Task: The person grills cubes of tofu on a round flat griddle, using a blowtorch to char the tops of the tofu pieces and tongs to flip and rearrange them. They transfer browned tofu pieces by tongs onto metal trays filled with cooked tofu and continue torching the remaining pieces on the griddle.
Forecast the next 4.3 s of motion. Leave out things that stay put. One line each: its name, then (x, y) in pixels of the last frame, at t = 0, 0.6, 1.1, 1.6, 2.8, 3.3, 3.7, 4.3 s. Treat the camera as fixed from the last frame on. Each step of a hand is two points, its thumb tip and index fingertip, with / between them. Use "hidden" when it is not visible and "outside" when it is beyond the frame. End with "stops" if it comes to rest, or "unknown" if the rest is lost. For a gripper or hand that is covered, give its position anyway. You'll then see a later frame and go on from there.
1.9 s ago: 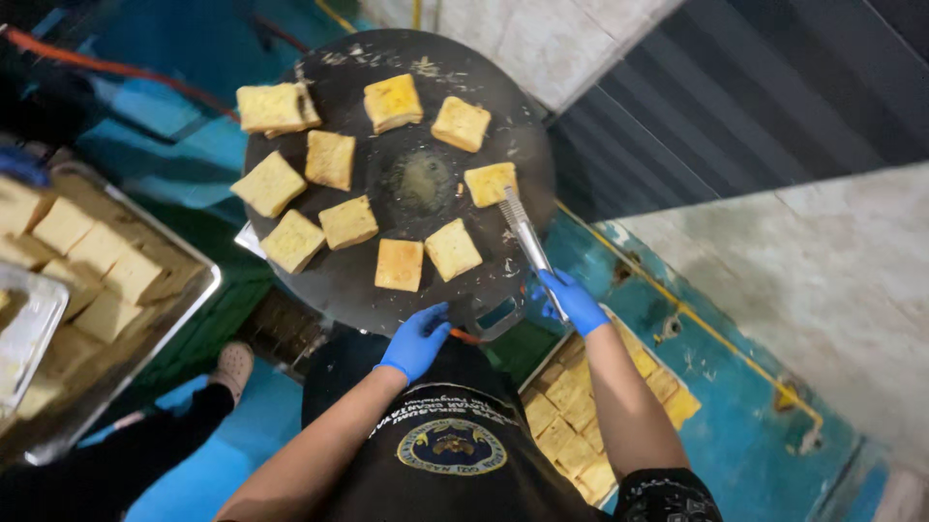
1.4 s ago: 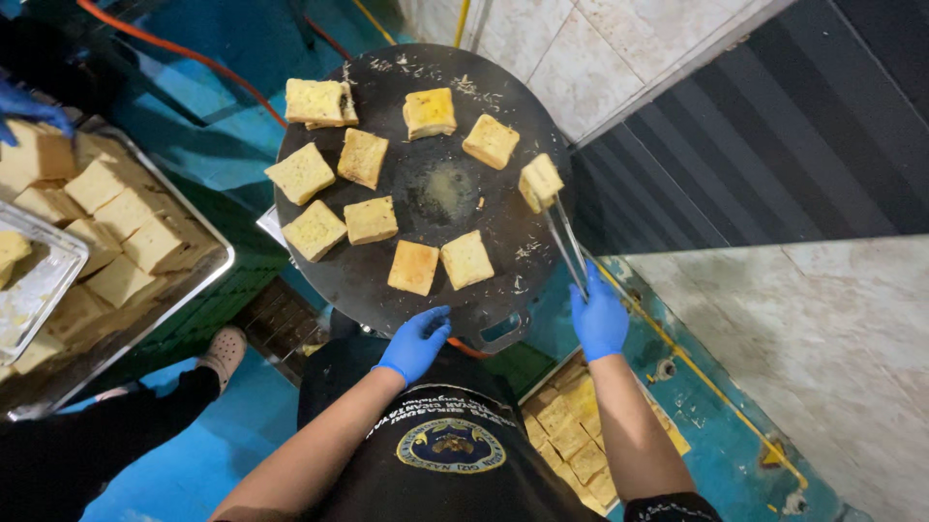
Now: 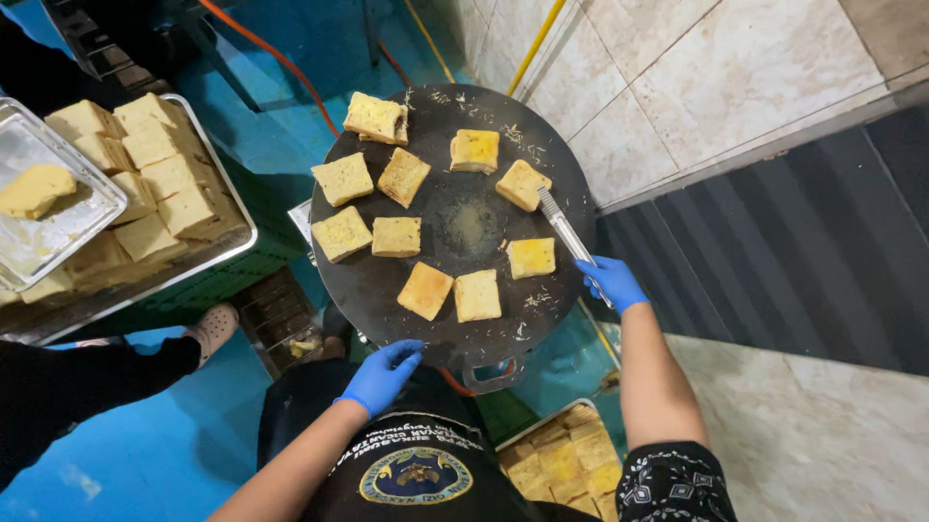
metal tongs: (570, 239) (580, 238) (505, 221) (478, 196) (441, 215) (437, 199) (455, 185) (461, 212)
yellow-stained tofu cube: (475, 151) (475, 151) (475, 151) (445, 130) (449, 142) stops
dark-flecked tofu cube: (404, 177) (404, 177) (404, 177) (404, 177) (404, 177) (386, 159) (393, 151) (385, 161)
left hand: (418, 359)/(421, 346) (433, 358)/(438, 344) (417, 353)/(423, 341) (350, 329)/(357, 316) (328, 303)/(342, 293) (329, 301)/(339, 290) (342, 309)/(352, 297) (351, 315)/(362, 304)
right hand: (571, 254)/(571, 259) (625, 269)/(614, 235) (516, 240)/(504, 259) (479, 213)/(467, 223) (458, 243)/(457, 254) (451, 225)/(454, 224) (503, 207)/(487, 180) (500, 253)/(502, 221)

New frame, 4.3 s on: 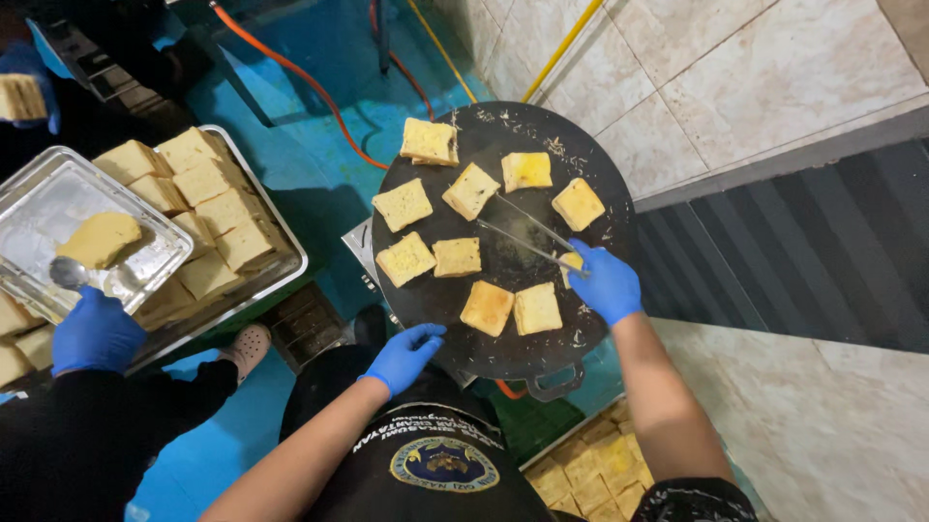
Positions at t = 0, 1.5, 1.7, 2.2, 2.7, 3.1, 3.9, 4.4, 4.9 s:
metal tongs: (533, 236) (504, 301) (508, 310) (438, 298) (446, 462) outside (454, 510) outside outside
left hand: (440, 345)/(444, 332) (452, 320)/(453, 310) (454, 336)/(455, 343) (410, 388)/(403, 392) (381, 381)/(378, 387) (405, 432)/(399, 434) (347, 511)/(345, 510) outside outside
right hand: (574, 274)/(574, 244) (557, 339)/(553, 304) (545, 361)/(559, 324) (445, 356)/(475, 339) (423, 486)/(413, 496) outside outside outside outside

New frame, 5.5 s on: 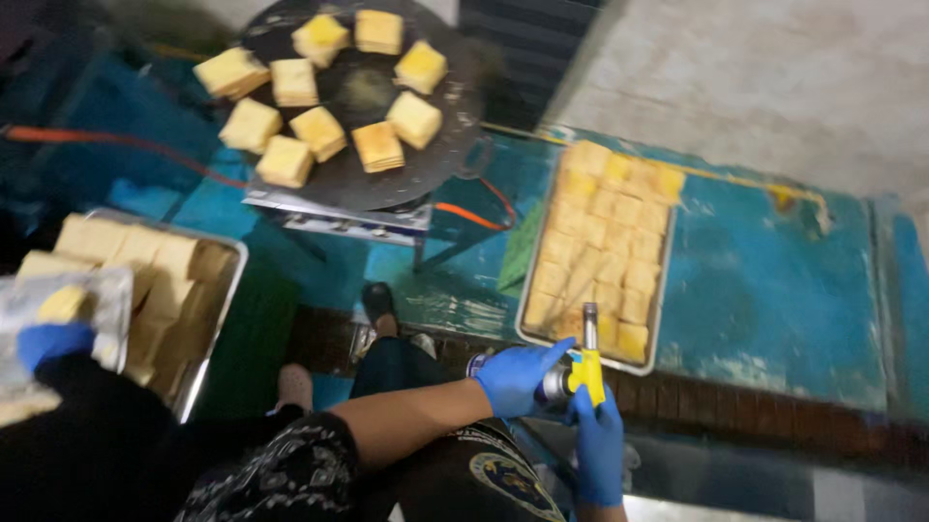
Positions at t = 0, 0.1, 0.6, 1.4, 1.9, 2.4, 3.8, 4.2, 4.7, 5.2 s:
gas blowtorch with yellow head: (563, 381) (558, 368) (558, 347) (467, 226) (437, 178) (429, 164) (391, 176) (403, 180) (399, 189) (391, 215)
left hand: (561, 411)/(571, 334) (554, 395)/(560, 321) (549, 373)/(559, 302) (455, 227)/(454, 166) (413, 178)/(410, 115) (403, 152)/(393, 97) (285, 240)/(283, 250) (290, 233)/(286, 243) (285, 235)/(284, 243) (286, 230)/(283, 236)
right hand: (581, 385)/(574, 386) (591, 389)/(575, 385) (584, 353)/(578, 355) (473, 232)/(508, 207) (464, 165)/(457, 184) (420, 198)/(448, 172) (353, 183)/(394, 140) (363, 183)/(407, 143) (357, 192)/(405, 154) (357, 219)/(405, 180)

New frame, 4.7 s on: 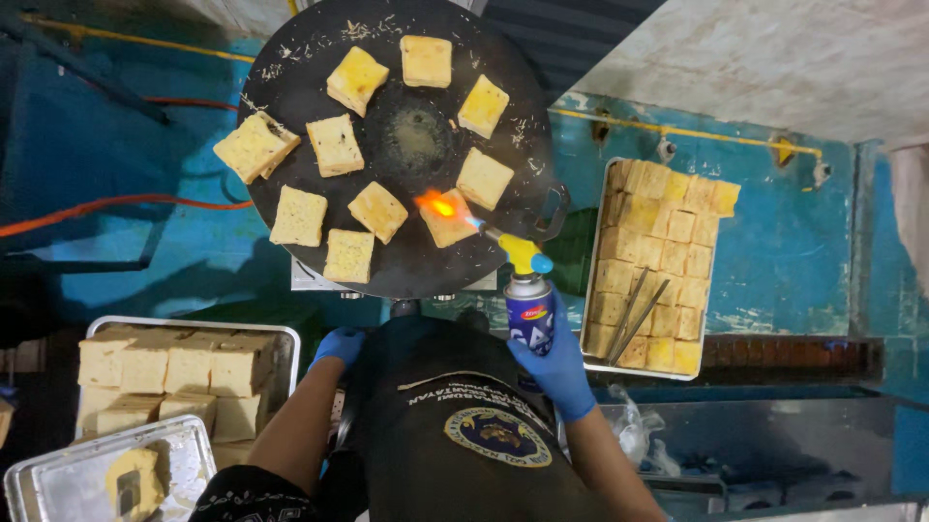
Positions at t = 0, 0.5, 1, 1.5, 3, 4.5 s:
gas blowtorch with yellow head: (531, 310) (518, 327) (511, 333) (524, 317) (468, 300) (539, 267)
right hand: (511, 343)/(548, 285) (502, 360)/(541, 305) (495, 364)/(528, 313) (509, 346)/(540, 302) (476, 335)/(484, 268) (522, 300)/(557, 238)

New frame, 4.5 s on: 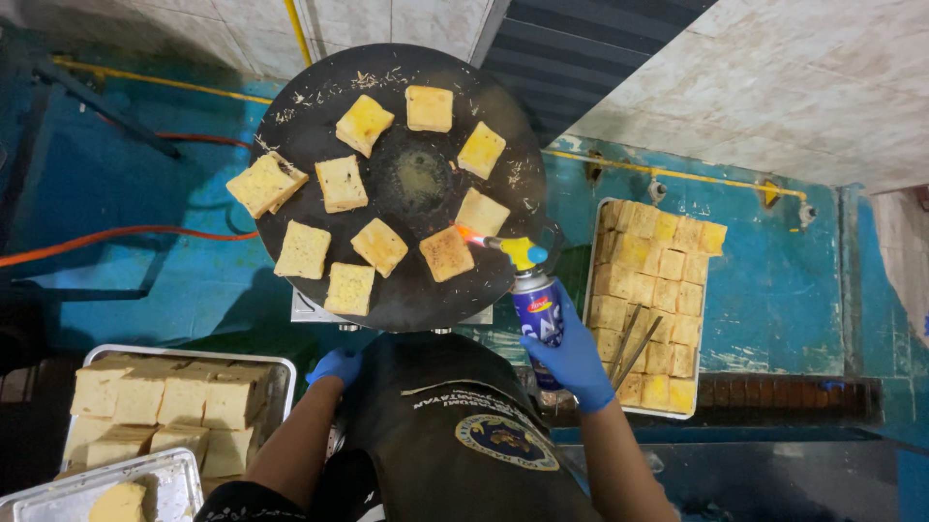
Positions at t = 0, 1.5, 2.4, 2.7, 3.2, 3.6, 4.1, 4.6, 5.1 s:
gas blowtorch with yellow head: (539, 307) (549, 321) (584, 294) (588, 291) (583, 220) (579, 167) (582, 179) (578, 201) (586, 207)
left hand: (367, 349)/(355, 347) (362, 349)/(348, 350) (396, 351)/(386, 352) (396, 357)/(389, 362) (394, 367)/(386, 370) (386, 388)/(378, 392) (389, 376)/(381, 381) stops
right hand: (523, 339)/(556, 281) (533, 350)/(567, 302) (576, 317)/(593, 276) (584, 316)/(598, 273) (580, 250)/(595, 195) (568, 198)/(584, 140) (574, 208)/(588, 153) (573, 232)/(588, 173) (579, 236)/(595, 181)

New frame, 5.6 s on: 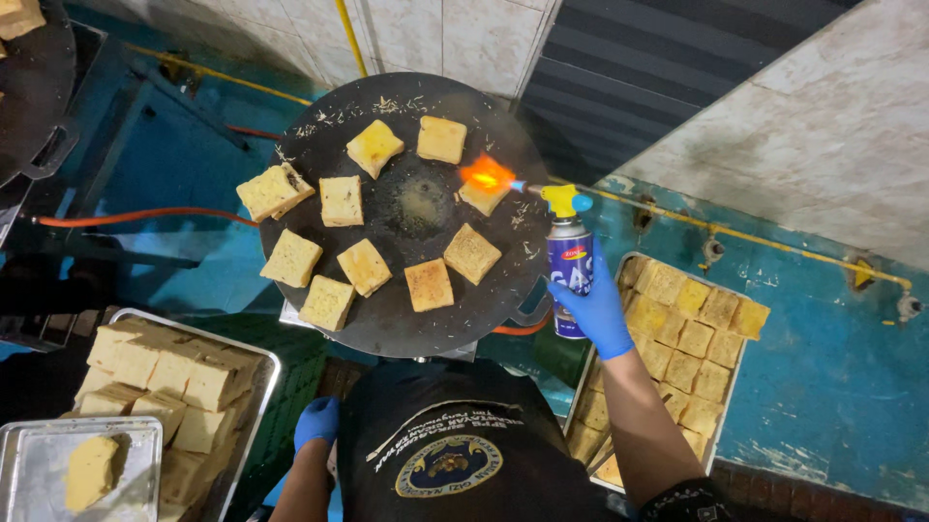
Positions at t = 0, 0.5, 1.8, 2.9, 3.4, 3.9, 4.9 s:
gas blowtorch with yellow head: (570, 262) (571, 268) (524, 168) (513, 187) (509, 183) (468, 153) (462, 183)
left hand: (339, 388)/(336, 390) (345, 387)/(341, 388) (335, 422)/(329, 427) (332, 425)/(329, 425) (385, 372)/(388, 355) (328, 489)/(322, 457) (411, 400)/(412, 376)
right hand: (552, 288)/(584, 237) (553, 297)/(584, 251) (511, 198)/(535, 141) (505, 218)/(522, 157) (500, 211)/(511, 151) (465, 186)/(468, 124) (461, 217)/(467, 145)

